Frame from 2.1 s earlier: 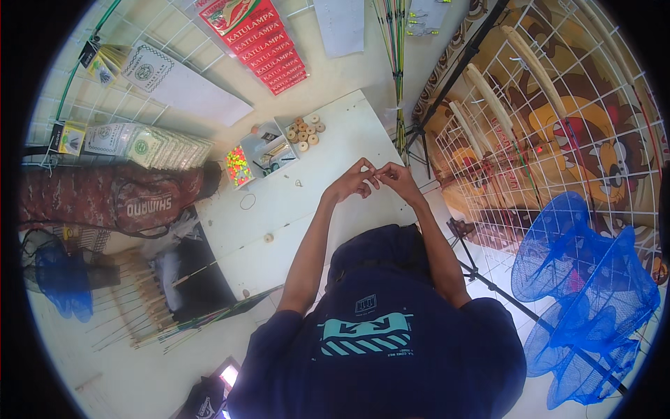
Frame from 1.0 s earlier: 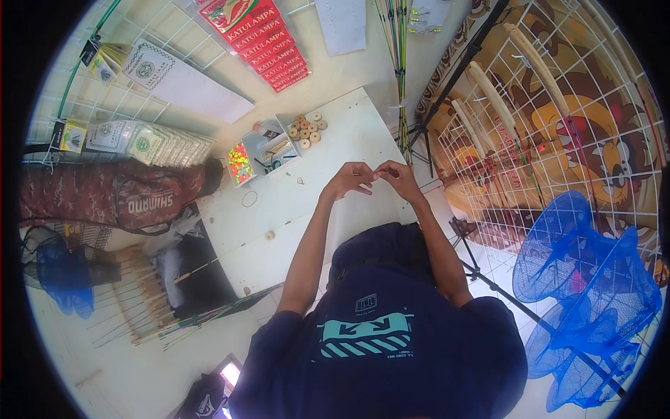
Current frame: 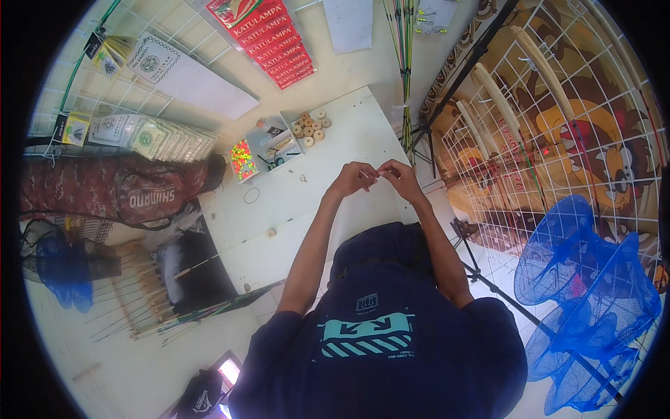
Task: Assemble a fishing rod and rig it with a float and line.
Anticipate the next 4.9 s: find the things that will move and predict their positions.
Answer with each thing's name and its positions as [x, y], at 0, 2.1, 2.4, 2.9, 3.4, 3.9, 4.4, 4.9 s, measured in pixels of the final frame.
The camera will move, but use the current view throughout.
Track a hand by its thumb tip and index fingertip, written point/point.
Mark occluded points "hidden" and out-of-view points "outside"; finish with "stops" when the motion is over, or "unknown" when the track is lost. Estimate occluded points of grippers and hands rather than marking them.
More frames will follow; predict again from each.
small yellow float: hidden hidden [387, 175] [392, 176] hidden hidden hidden [373, 167]
clear fishing line: [378, 173] [349, 145] [350, 143] [351, 141] [346, 147] [344, 161] [350, 170] [349, 200]
left hand: [374, 182]/[377, 177] [311, 126]/[314, 118] [309, 122]/[312, 114] [306, 119]/[308, 110] [285, 128]/[280, 118] [281, 153]/[282, 151] [331, 179]/[332, 175] [335, 205]/[333, 202]
right hand: [380, 173]/[379, 171] [384, 172]/[381, 170] [389, 170]/[386, 169] [392, 168]/[391, 168] [395, 169]/[394, 169] [396, 168]/[396, 168] [373, 176]/[369, 163] [365, 199]/[365, 197]

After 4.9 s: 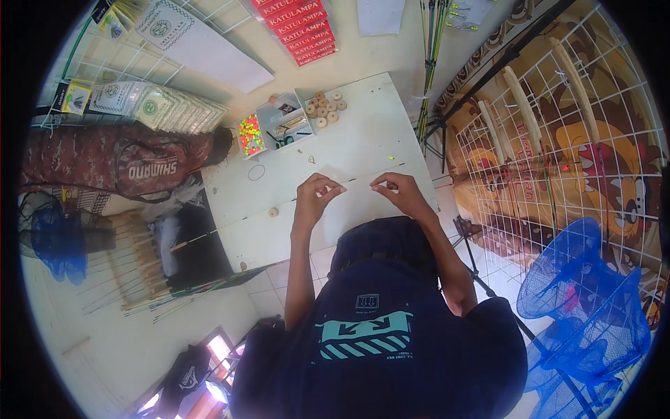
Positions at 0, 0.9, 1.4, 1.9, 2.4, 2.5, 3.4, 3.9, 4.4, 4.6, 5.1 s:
clear fishing line: [358, 188] [369, 207] hidden hidden hidden hidden [366, 172] [367, 172] [370, 177] [366, 177] [365, 176]
left hand: [343, 191]/[341, 188] [347, 196]/[344, 188] [275, 218]/[269, 217] [359, 189]/[355, 172] [346, 186]/[346, 185] [342, 188]/[342, 186] [300, 196]/[299, 194] [296, 199]/[295, 196] [367, 181]/[367, 167] [368, 182]/[368, 178] [356, 184]/[360, 179]
right hand: [374, 188]/[374, 186] [374, 204]/[370, 203] [377, 199]/[376, 203] [389, 191]/[389, 194] [391, 191]/[391, 194] [391, 192]/[391, 194] [439, 151]/[433, 149] [440, 146]/[435, 144] [371, 182]/[372, 177] [367, 183]/[369, 179] [373, 179]/[373, 176]

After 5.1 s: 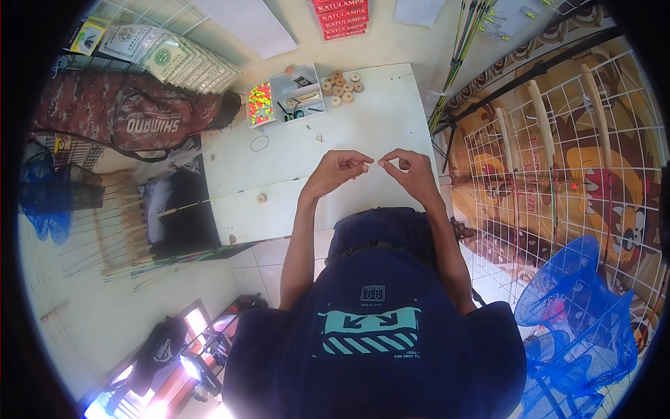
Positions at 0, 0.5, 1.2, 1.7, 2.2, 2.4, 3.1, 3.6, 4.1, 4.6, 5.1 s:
thin fishing rod with wooden handle: [262, 185] [262, 185] [262, 185] [262, 185] [262, 185] [262, 184] [251, 180] [236, 184] [235, 189] [232, 194] [231, 194]
clear fishing line: [376, 161] [370, 170] [364, 187] hidden hidden hidden [373, 136] [329, 155] [334, 160] stops
left hand: [366, 168]/[370, 163] [362, 170]/[360, 167] [366, 185]/[359, 179] [350, 173]/[346, 171] [353, 175]/[350, 167] [354, 173]/[352, 168] [331, 161]/[331, 154] [314, 163]/[313, 158] [318, 167]/[315, 162] stops
right hand: [384, 166]/[385, 163] [382, 179]/[383, 174] [367, 192]/[369, 190] [372, 176]/[376, 175] [371, 174]/[375, 173] [372, 173]/[376, 171] [380, 143]/[381, 140] [339, 155]/[339, 151] [346, 160]/[342, 157] [349, 165]/[338, 159] [343, 164]/[335, 159]

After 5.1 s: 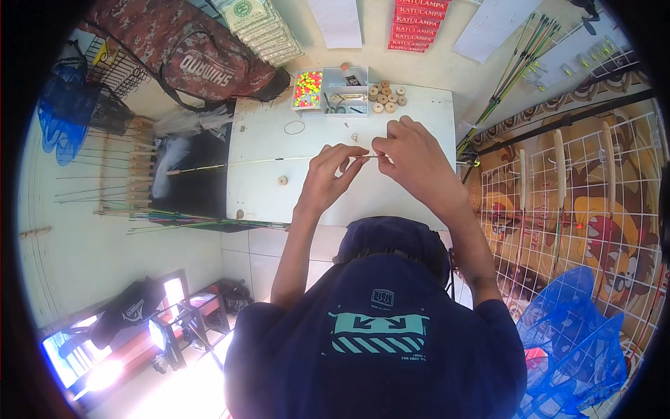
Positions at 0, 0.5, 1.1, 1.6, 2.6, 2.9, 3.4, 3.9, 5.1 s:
thin fishing rod with wooden handle: [269, 159] [273, 160] [281, 162] [282, 163] [284, 164] [285, 165] [284, 168] [282, 169] [282, 162]
clear fishing line: [376, 156] [375, 159] [370, 158] [378, 159] [387, 163] [388, 166] [386, 169] [383, 171] [392, 160]
left hand: [363, 163]/[364, 154] [367, 158]/[365, 156] [356, 153]/[355, 152] [354, 143]/[359, 147] [384, 156]/[383, 159] [384, 157]/[384, 162] [386, 175]/[386, 164] [380, 175]/[383, 168] [371, 159]/[370, 150]
right hand: [388, 160]/[382, 153] [389, 161]/[389, 156] [382, 170]/[384, 166] [385, 169]/[382, 164] [396, 169]/[396, 161] [392, 171]/[391, 165] [390, 176]/[389, 170] [390, 178]/[388, 172] [408, 170]/[406, 161]

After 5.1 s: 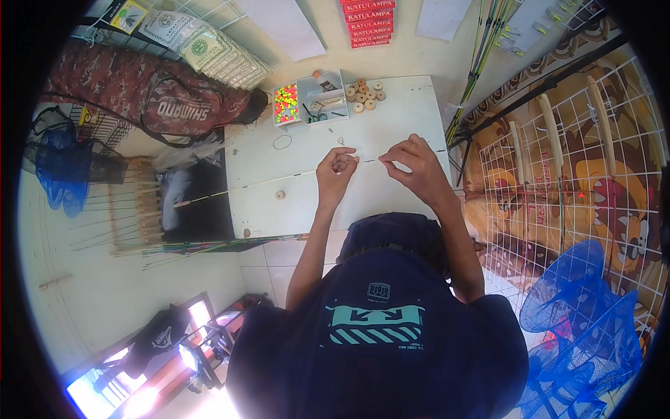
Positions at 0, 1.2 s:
clear fishing line: [375, 159] [396, 135]
right hand: [390, 167]/[386, 159] [426, 125]/[426, 112]

